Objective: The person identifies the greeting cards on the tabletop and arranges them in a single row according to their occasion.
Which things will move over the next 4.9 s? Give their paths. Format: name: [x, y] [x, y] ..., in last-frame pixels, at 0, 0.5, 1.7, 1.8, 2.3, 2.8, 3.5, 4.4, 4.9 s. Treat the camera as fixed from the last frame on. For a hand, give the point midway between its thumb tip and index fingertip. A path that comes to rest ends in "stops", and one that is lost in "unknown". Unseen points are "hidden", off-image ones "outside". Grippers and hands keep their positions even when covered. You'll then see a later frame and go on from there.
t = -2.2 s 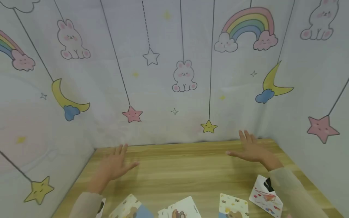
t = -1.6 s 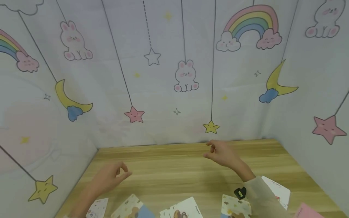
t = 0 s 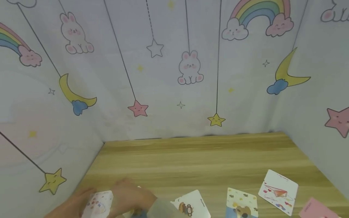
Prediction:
white greeting card with flowers and rainbow: [97, 206] [97, 207] [100, 207] [101, 206] [101, 204] [107, 191] [131, 163] [137, 160] [138, 161]

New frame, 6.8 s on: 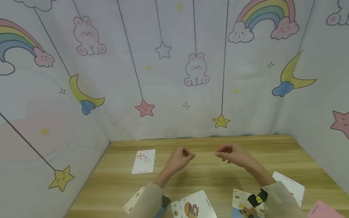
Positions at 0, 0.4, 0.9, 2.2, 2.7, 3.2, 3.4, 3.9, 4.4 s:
white greeting card with paper airplane: [289, 191] [289, 191] [289, 191] [284, 195] [285, 195] [285, 200] [285, 199] [284, 195] [268, 181]
left hand: [190, 155] [216, 162] [241, 171] [275, 184] [277, 187] [276, 189] [274, 189] [271, 178] [252, 167]
right hand: [212, 153] [245, 157] [267, 166] [282, 188] [283, 189] [281, 188] [282, 187] [284, 184] [272, 175]

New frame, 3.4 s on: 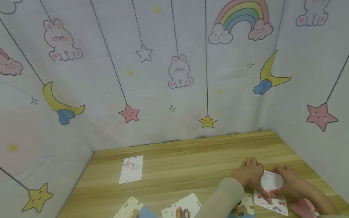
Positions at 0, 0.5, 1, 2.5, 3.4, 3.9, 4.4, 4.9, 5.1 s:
white greeting card with paper airplane: [270, 193] [269, 189] [254, 177] [189, 160] [160, 164] [156, 165] [155, 165] stops
left hand: [261, 184] [257, 174] [239, 164] [176, 155] [150, 161] [145, 163] [143, 163] stops
right hand: [267, 181] [269, 178] [257, 170] [194, 155] [166, 159] [162, 161] stops

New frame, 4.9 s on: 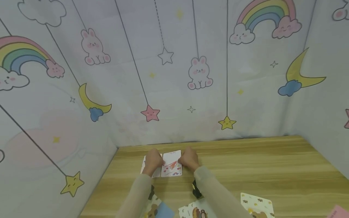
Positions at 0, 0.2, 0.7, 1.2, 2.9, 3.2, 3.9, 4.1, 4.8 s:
cream and blue bear greeting card: [154, 210] [154, 210] [154, 210] [154, 210] [158, 208] [158, 208] [158, 205] [158, 203] [159, 190]
left hand: [161, 161] [160, 161] [161, 158] [157, 171] unknown
right hand: [179, 161] [178, 160] [171, 161] [165, 166] [149, 206] [150, 207] [152, 200] [155, 198] [165, 183]

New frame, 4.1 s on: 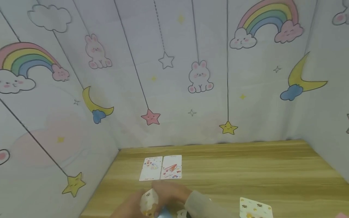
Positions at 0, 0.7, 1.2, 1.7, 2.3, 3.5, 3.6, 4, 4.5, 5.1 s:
cream and blue bear greeting card: [153, 208] [155, 194] [166, 178] [181, 168] [193, 164] stops
left hand: [148, 204] [147, 190] [154, 174] [169, 165] [180, 161] [179, 163] [179, 163] [181, 162] [207, 164] [236, 186]
right hand: [152, 202] [163, 187] [173, 172] [188, 163] [198, 161] [198, 163] [198, 164] [200, 162] [212, 162] [239, 179]

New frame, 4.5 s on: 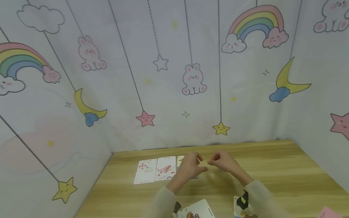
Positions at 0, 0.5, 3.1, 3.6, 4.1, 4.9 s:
cream and blue bear greeting card: [247, 214] [247, 214] [247, 198] [238, 182] [224, 166] [210, 159]
left hand: [202, 164] [229, 184] [234, 195] [216, 184] [209, 169] [197, 159]
right hand: [206, 162] [232, 178] [250, 202] [244, 187] [230, 172] [215, 158]

